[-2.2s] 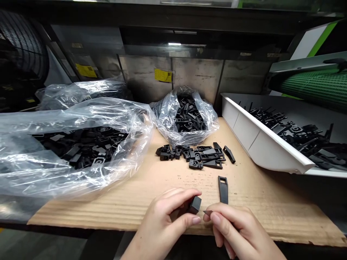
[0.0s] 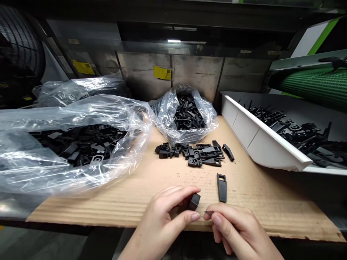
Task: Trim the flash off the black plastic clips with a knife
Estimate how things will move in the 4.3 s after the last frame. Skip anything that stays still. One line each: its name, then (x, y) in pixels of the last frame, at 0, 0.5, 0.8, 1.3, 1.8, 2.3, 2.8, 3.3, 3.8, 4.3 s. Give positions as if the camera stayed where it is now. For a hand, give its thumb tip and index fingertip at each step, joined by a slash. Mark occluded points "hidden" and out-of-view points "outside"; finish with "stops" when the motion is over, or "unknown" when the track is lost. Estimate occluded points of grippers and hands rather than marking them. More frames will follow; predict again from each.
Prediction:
right hand: (211, 214)/(203, 230) (212, 214)/(202, 230) (212, 214)/(204, 232) (212, 215)/(205, 233) (212, 215)/(204, 232) (212, 216)/(203, 231) (212, 215)/(202, 228) (212, 215)/(204, 231) (212, 215)/(214, 243) (213, 216)/(209, 238)

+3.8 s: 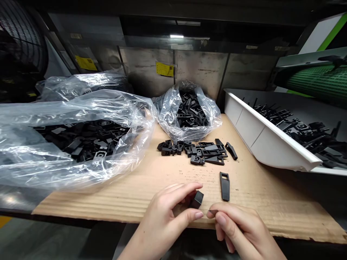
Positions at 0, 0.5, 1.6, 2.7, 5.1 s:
black plastic clip: (195, 200) (195, 201) (195, 207) (189, 193) hidden
black plastic clip: (225, 186) (225, 186) (225, 186) (225, 186) (232, 181)
slim trimming knife: (214, 212) (214, 212) (221, 209) (218, 212) (260, 225)
left hand: (200, 211)/(204, 188) (197, 212)/(203, 192) (197, 216)/(206, 209) (195, 205)/(191, 197) (241, 188)/(225, 183)
right hand: (216, 213)/(217, 240) (216, 214)/(212, 236) (217, 207)/(204, 202) (220, 215)/(218, 232) (260, 188)/(249, 199)

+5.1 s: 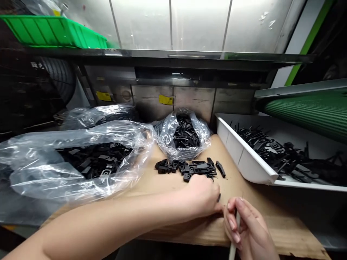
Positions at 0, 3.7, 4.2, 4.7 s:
black plastic clip: (219, 197) (191, 216) stops
slim trimming knife: (235, 233) (201, 217) stops
left hand: (227, 204)/(214, 200) (184, 219)/(194, 219) (185, 218)/(195, 218) (186, 218)/(197, 217)
right hand: (235, 198)/(228, 210) (203, 220)/(206, 239) stops

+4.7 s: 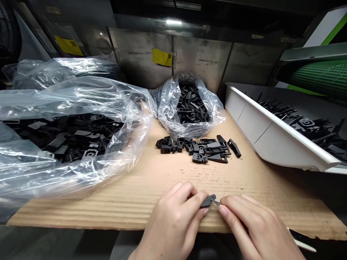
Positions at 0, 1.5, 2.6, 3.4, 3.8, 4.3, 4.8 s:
black plastic clip: (207, 201) (205, 201) (206, 203) (207, 200) (209, 205) (210, 209) (211, 209)
slim trimming knife: (218, 204) (222, 193) hidden (227, 209) (226, 212) stops
left hand: (201, 207)/(212, 203) (201, 206)/(209, 205) (211, 198)/(216, 197) (210, 202)/(218, 202) (211, 206)/(220, 211) (216, 211)/(222, 217) (215, 211)/(224, 211)
right hand: (224, 209)/(228, 227) (226, 197)/(228, 216) unknown

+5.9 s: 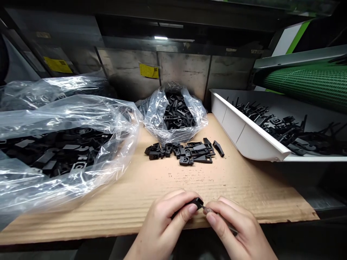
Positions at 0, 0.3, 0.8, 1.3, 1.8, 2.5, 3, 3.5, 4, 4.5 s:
slim trimming knife: (209, 211) (209, 211) (208, 208) (208, 208) (209, 209) (221, 207) (224, 211) (204, 212) (202, 206) (213, 200)
left hand: (194, 206)/(203, 204) (192, 208)/(201, 203) (194, 206)/(202, 210) (194, 210)/(203, 206) (195, 209)/(204, 208) (194, 207)/(203, 205) (192, 206)/(200, 214) (192, 208)/(200, 213) (192, 204)/(196, 219) (193, 207)/(199, 220)
right hand: (208, 215)/(205, 225) (208, 215)/(205, 226) (208, 212)/(206, 223) (209, 212)/(205, 222) (209, 212)/(205, 223) (207, 211)/(205, 212) (208, 208)/(202, 197) (204, 220)/(196, 224) (204, 212)/(193, 218) (213, 206)/(204, 210)

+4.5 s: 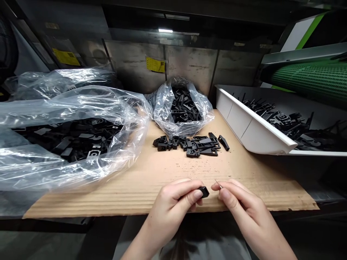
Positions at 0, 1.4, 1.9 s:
black plastic clip: (202, 192) (200, 201) (199, 199)
slim trimming knife: (220, 186) hidden (220, 204)
left hand: (202, 191)/(207, 202) (200, 195)/(204, 213) (198, 191)/(201, 208)
right hand: (221, 191)/(211, 195) (209, 200)/(207, 218) (220, 216)/(207, 203)

